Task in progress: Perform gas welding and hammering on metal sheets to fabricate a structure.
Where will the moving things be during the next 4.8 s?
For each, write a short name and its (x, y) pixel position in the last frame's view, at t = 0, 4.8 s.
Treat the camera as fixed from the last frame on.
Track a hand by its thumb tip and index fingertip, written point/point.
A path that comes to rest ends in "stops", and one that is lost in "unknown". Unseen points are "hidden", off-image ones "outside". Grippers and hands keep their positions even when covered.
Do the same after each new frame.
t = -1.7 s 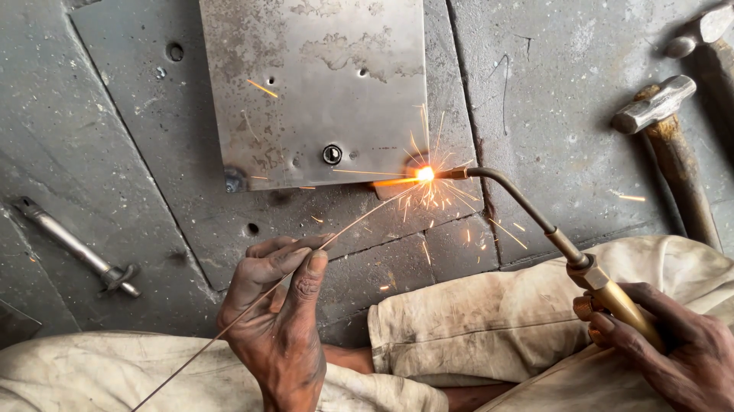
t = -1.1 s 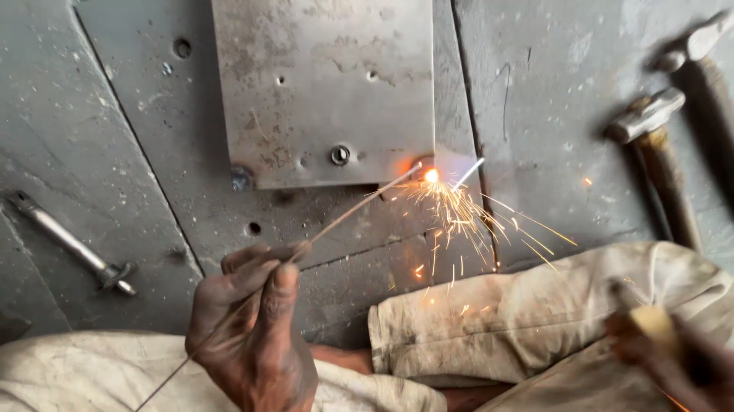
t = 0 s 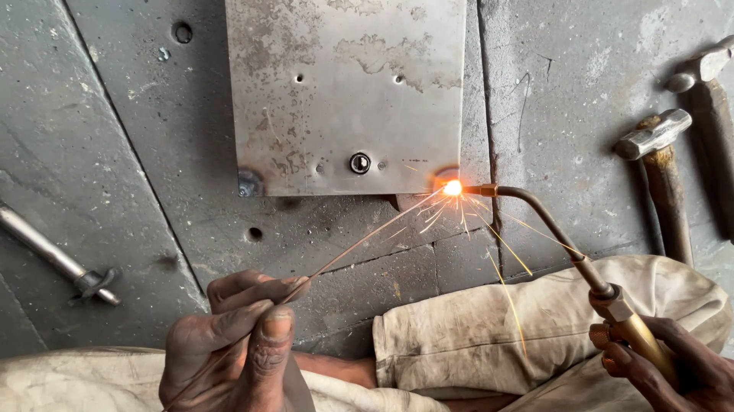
thin copper filler rod: (298, 287) outside
left hand: (285, 318)/(271, 318) outside

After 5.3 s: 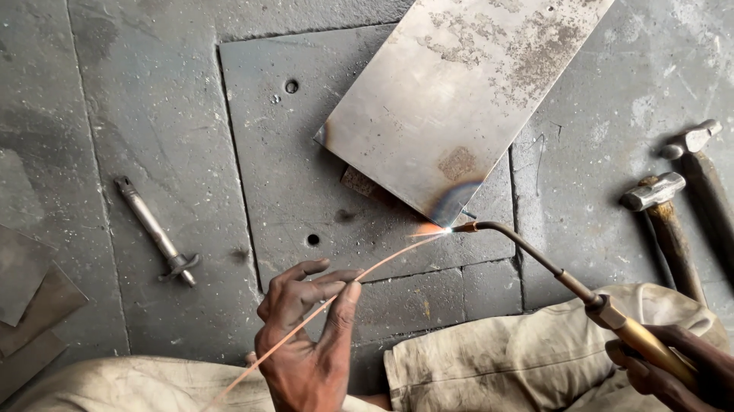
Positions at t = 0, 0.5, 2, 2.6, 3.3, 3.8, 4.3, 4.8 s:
brass gas welding torch: (591, 298) (590, 299) (594, 303) (612, 301) (592, 301) (591, 298) (594, 302) (597, 303)
thin copper filler rod: (327, 303) (320, 305) (321, 314) (316, 313) (310, 307) stops
left hand: (356, 287)/(346, 294) (355, 286)/(348, 288) (363, 294)/(352, 293) (355, 291)/(343, 288) (341, 291)/(332, 288) stops

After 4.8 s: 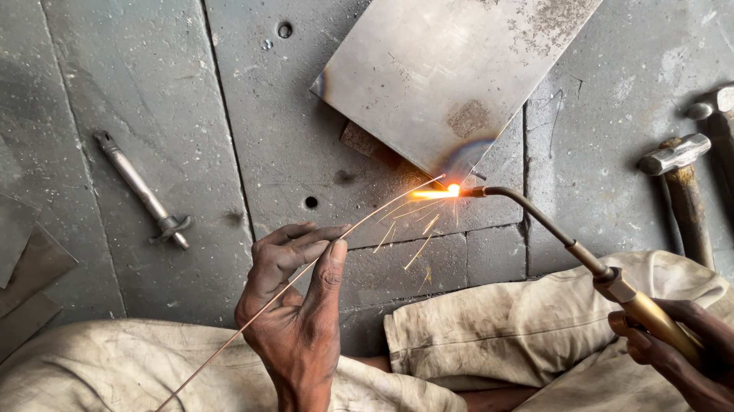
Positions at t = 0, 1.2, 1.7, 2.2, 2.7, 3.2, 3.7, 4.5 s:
brass gas welding torch: (596, 267) (598, 262) (603, 216) (519, 69) (677, 288) (622, 305) (623, 297) (718, 262)
thin copper filler rod: (306, 269) (307, 268) (286, 265) (183, 269) (230, 235) (288, 238) (299, 233) (288, 247)
rectangular sheet metal box: (456, 46) (456, 46) (456, 46) (539, 1) (512, 64) stops
left hand: (340, 249)/(333, 244) (340, 248)/(332, 245) (313, 245)/(299, 243) (187, 275)/(188, 287) (212, 255)/(205, 273) (287, 239)/(270, 255) (293, 237)/(279, 250) (275, 261)/(266, 262)
right hand: (631, 334)/(629, 308) (633, 329)/(631, 301) (636, 281)/(637, 248) (539, 124)/(556, 104) (689, 347)/(695, 325) (649, 376)/(662, 348) (648, 371)/(660, 345) (703, 352)/(701, 324)

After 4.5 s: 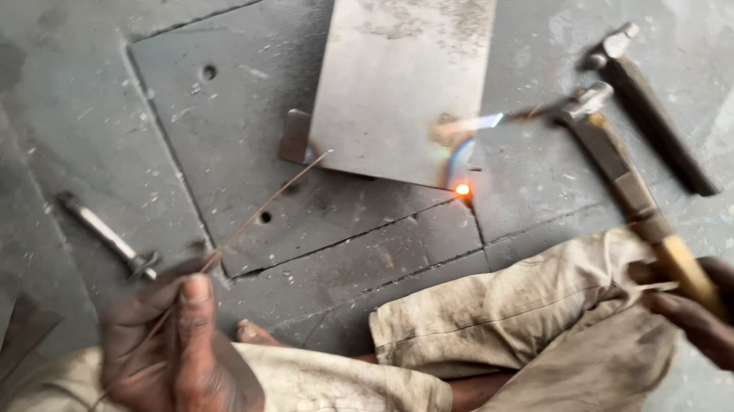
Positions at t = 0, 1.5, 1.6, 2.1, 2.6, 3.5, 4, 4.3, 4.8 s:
brass gas welding torch: (642, 212) (475, 193) (476, 192) (474, 192) (474, 192) (472, 191) (475, 191) (473, 190) (479, 193)
thin copper filler rod: (206, 265) (187, 307) (186, 307) (180, 312) (180, 314) (179, 315) (178, 315) (180, 316) (175, 313)
left hand: (193, 280)/(188, 282) (234, 252)/(227, 246) (234, 253)/(227, 247) (233, 253)/(225, 249) (233, 252)/(227, 248) (233, 251)/(222, 246) (230, 251)/(218, 246) (234, 251)/(223, 246) (220, 253)/(212, 247)
right hand: (645, 296)/(642, 271) (509, 266)/(525, 246) (512, 267)/(525, 246) (508, 263)/(525, 242) (509, 264)/(525, 245) (504, 265)/(522, 245) (509, 264)/(522, 243) (506, 263)/(521, 242) (512, 263)/(522, 242)

